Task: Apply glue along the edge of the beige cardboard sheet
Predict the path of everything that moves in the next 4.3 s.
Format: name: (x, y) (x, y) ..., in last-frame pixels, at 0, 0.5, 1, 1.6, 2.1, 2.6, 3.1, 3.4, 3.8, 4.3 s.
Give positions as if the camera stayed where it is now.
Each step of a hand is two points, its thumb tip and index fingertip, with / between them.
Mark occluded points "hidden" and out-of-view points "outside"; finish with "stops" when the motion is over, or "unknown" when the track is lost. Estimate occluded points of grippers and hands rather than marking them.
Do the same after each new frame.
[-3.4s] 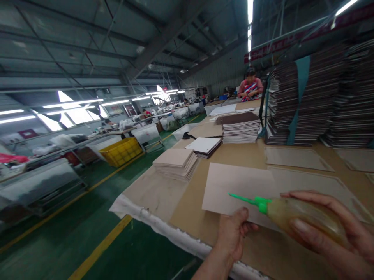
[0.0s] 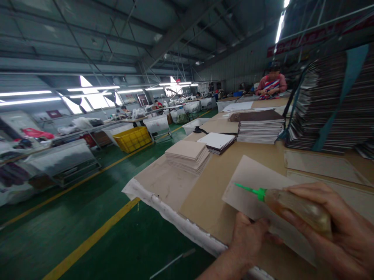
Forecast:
beige cardboard sheet: (266, 190) (259, 188) (257, 187) (256, 186) (256, 184) (259, 195) stops
glue bottle with green nozzle: (292, 208) (277, 212) (275, 211) (272, 207) (275, 205) (292, 177) (291, 179) (292, 178) (291, 181) (300, 180)
left hand: (278, 219)/(274, 208) (259, 204)/(263, 204) (259, 203)/(263, 209) (256, 202)/(260, 202) (257, 203)/(257, 199) (252, 206)/(251, 201) (251, 205)/(248, 201) (251, 206)/(252, 205) (251, 205)/(251, 205) (252, 206)/(248, 204)
right hand: (284, 212)/(282, 198) (276, 218)/(271, 203) (271, 218)/(266, 203) (275, 213)/(267, 197) (277, 210)/(269, 197) (288, 179)/(290, 165) (285, 181)/(284, 171) (286, 180)/(285, 168) (288, 180)/(285, 170) (295, 185)/(292, 171)

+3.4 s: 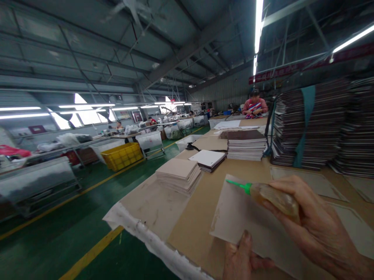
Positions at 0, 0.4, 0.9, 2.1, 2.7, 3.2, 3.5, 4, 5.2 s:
glue bottle with green nozzle: (272, 199) (272, 202) (280, 200) (321, 215) (342, 226) (364, 235) (345, 229) outside outside
left hand: (243, 229)/(246, 228) (243, 229)/(245, 228) (244, 229)/(242, 227) (249, 227)/(239, 222) (250, 229)/(242, 224) (254, 229)/(249, 231) (251, 229)/(250, 234) (251, 228)/(251, 245) (253, 226)/(251, 238)
right hand: (268, 201)/(266, 189) (269, 201)/(266, 191) (276, 206)/(272, 192) (310, 213)/(309, 204) (329, 220)/(323, 212) (351, 233)/(346, 222) (337, 229)/(331, 218) (360, 238)/(357, 226) outside

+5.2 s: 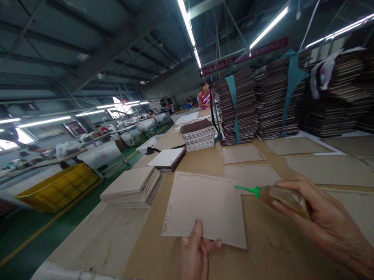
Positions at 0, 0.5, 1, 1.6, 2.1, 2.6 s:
glue bottle with green nozzle: (282, 200) (282, 208) (286, 206) (300, 214) (293, 238) (299, 247)
left hand: (202, 217)/(206, 226) (203, 217)/(201, 215) (205, 217)/(201, 216) (205, 216)/(201, 214) (206, 215)/(203, 215) (205, 213)/(203, 222)
right hand: (274, 199)/(273, 190) (276, 208)/(274, 196) (278, 208)/(276, 196) (290, 213)/(289, 198) (296, 253)/(283, 229) (294, 256)/(284, 234)

